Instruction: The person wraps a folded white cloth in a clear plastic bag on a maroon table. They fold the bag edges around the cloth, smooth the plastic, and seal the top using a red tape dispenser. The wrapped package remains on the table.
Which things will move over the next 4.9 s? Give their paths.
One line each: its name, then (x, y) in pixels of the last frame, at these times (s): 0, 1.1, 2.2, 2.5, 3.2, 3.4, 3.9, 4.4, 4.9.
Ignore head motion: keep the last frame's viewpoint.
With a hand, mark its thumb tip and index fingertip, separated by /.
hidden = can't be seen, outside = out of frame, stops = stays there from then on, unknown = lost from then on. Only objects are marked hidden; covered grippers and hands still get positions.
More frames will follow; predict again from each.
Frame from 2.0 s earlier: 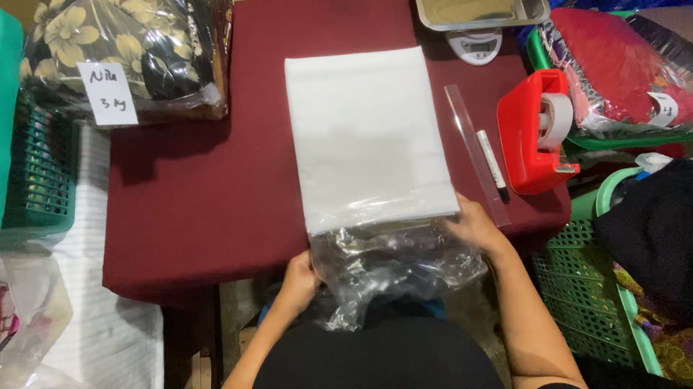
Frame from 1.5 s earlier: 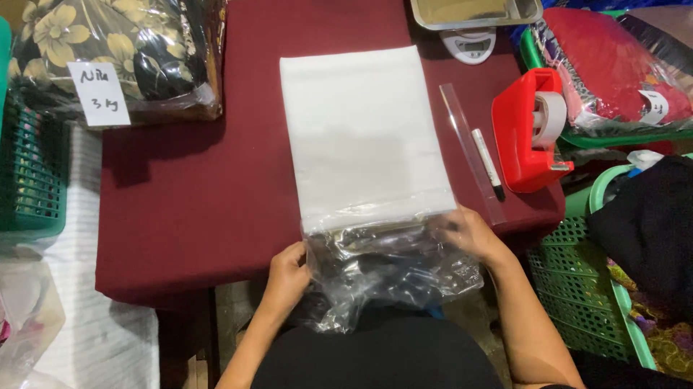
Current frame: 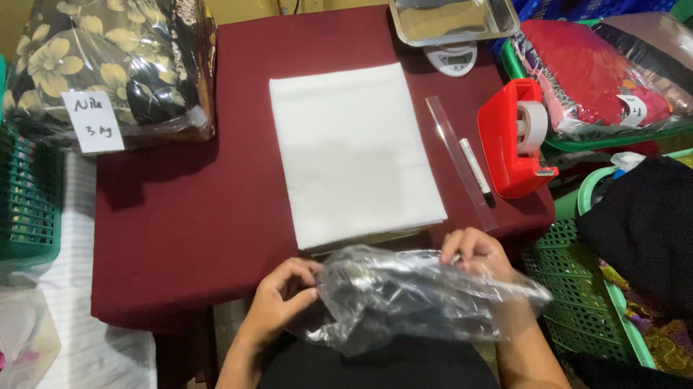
clear plastic bag: (417, 297) (384, 280) (382, 289) (381, 287) (382, 289) (382, 285) (374, 281) (376, 284) (380, 283)
left hand: (314, 294)/(310, 284) (298, 262)/(304, 256) (301, 285)/(309, 273) (298, 283)/(311, 269) (301, 271)/(305, 272) (300, 263)/(303, 263) (292, 249)/(297, 242) (300, 263)/(307, 258) (306, 277)/(300, 281)
right hand: (461, 265)/(469, 262) (461, 232)/(441, 258) (443, 254)/(431, 247) (449, 259)/(444, 250) (450, 255)/(436, 238) (445, 245)/(430, 229) (441, 228)/(440, 221) (447, 253)/(441, 246) (448, 233)/(452, 233)

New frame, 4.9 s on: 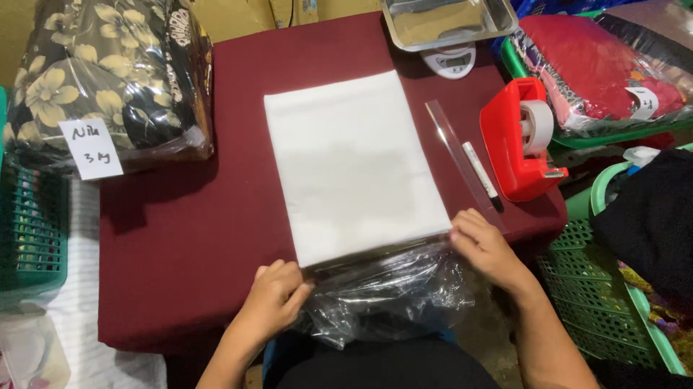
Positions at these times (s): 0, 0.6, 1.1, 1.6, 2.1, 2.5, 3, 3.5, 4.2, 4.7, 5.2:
clear plastic bag: (383, 291) (381, 290) (377, 290) (378, 275) (377, 261) (377, 259) (367, 242) (368, 234) (374, 225) (370, 223) (368, 216)
left hand: (309, 286)/(303, 291) (314, 279)/(311, 278) (309, 268)/(305, 265) (300, 231)/(298, 232) (297, 245)/(298, 227) (297, 228)/(298, 214) (285, 210)/(287, 199) (287, 187)/(288, 186) (286, 179)/(286, 172) (289, 184)/(288, 167) (285, 160)/(294, 139)
right hand: (452, 237)/(456, 238) (449, 240)/(454, 232) (452, 235)/(454, 226) (447, 218)/(447, 212) (444, 226)/(433, 212) (425, 196)/(417, 183) (416, 181)/(413, 173) (416, 160)/(414, 157) (413, 147)/(408, 148) (408, 158)/(401, 147) (392, 129)/(387, 117)

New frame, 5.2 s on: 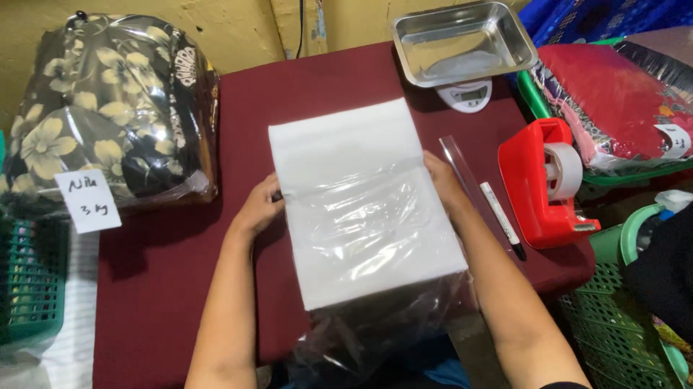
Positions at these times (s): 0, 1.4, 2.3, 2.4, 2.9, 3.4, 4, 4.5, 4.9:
folded white cloth stack: (362, 200) (367, 200) (364, 205) (361, 206) (362, 214) (356, 202) (358, 177) stops
clear plastic bag: (379, 264) (378, 242) (367, 215) (364, 212) (364, 217) (361, 211) (364, 210) (372, 255) (372, 259)
left hand: (290, 201)/(300, 179) (282, 186)/(281, 184) (269, 128)/(272, 131) (269, 126)/(274, 130) (286, 140)/(289, 139) (260, 186)/(265, 176) (308, 339)/(307, 329) outside outside
right hand: (405, 171)/(399, 157) (415, 140)/(417, 136) (393, 107)/(394, 108) (386, 112)/(388, 111) (388, 120)/(386, 119) (416, 156)/(412, 146) (445, 295)/(436, 295) (463, 295)/(457, 282) (466, 328)/(464, 328)

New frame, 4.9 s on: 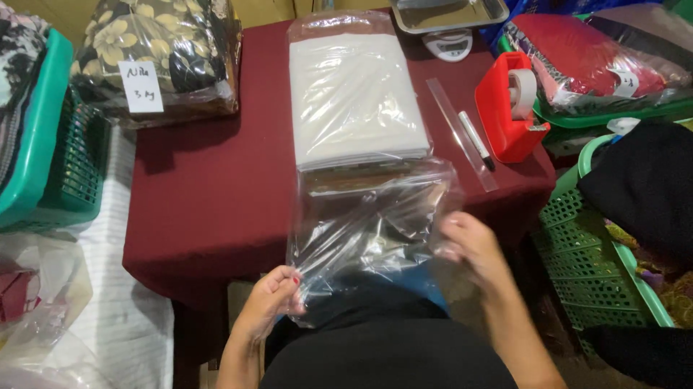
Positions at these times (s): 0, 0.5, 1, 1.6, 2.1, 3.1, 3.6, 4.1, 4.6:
folded white cloth stack: (356, 99) (356, 99) (356, 99) (356, 99) (355, 95) (364, 113) (362, 107) (368, 107) (362, 98)
left hand: (296, 280)/(300, 280) (293, 302)/(300, 279) (308, 237)/(296, 225) (281, 135)/(291, 135) (293, 94)/(290, 105) (308, 96)/(318, 106) (308, 102)/(312, 105) (305, 93)/(305, 105) (287, 170)/(306, 191)
right hand: (444, 226)/(443, 229) (485, 269)/(490, 267) (463, 220)/(463, 207) (437, 115)/(429, 121) (412, 90)/(417, 102) (414, 90)/(404, 96) (404, 104)/(401, 101) (408, 107)/(405, 108) (454, 142)/(440, 158)

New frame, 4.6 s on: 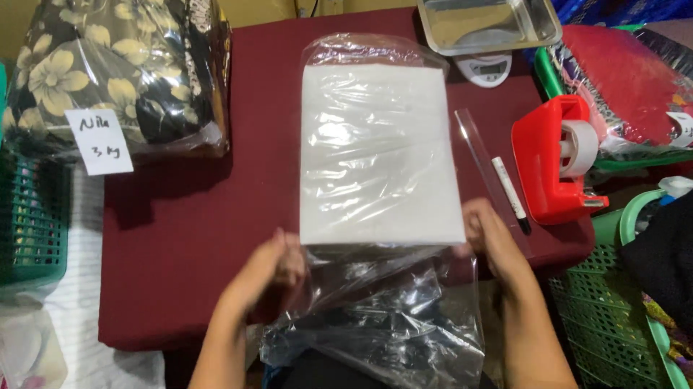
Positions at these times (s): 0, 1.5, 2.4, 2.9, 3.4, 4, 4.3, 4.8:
folded white cloth stack: (379, 153) (379, 153) (379, 153) (379, 153) (364, 184) (382, 183) (409, 214) (406, 230)
clear plastic bag: (379, 213) (379, 261) (384, 266) (377, 253) (367, 229) (333, 217) (382, 204) (362, 205)
left hand: (280, 230)/(303, 252) outside outside (326, 375)/(327, 332) (322, 285)/(303, 263) (291, 197)/(305, 191) (304, 109)/(321, 114) (282, 250)/(271, 224)
right hand: (480, 205)/(461, 219) outside outside (501, 182)/(490, 170) (412, 68)/(387, 87) (461, 160)/(446, 164) (525, 235)/(514, 235) (508, 183)/(481, 181)

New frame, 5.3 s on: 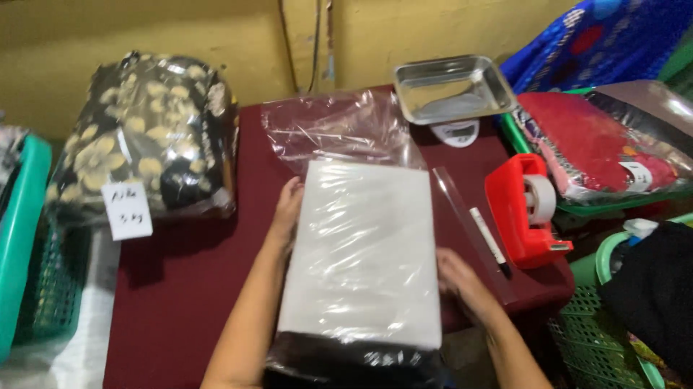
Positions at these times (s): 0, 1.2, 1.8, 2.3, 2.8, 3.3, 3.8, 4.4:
folded white cloth stack: (364, 251) (374, 273) (375, 259) (365, 248) (370, 246) (364, 237) stops
clear plastic bag: (357, 227) (377, 216) (377, 225) (367, 225) (369, 225) (360, 224) (360, 221) (359, 232)
left hand: (301, 187)/(299, 178) (302, 115)/(303, 118) (305, 243)/(320, 241) (302, 249)/(306, 255) (318, 369)/(295, 307) (314, 357)/(318, 350) (345, 361)/(350, 372) (344, 355)/(354, 371)
right hand: (439, 266)/(426, 259) (448, 105)/(448, 107) (436, 250)/(422, 244) (430, 244)/(427, 255) outside/(442, 388) outside/(335, 373) (372, 352)/(362, 339) (394, 359)/(370, 346)

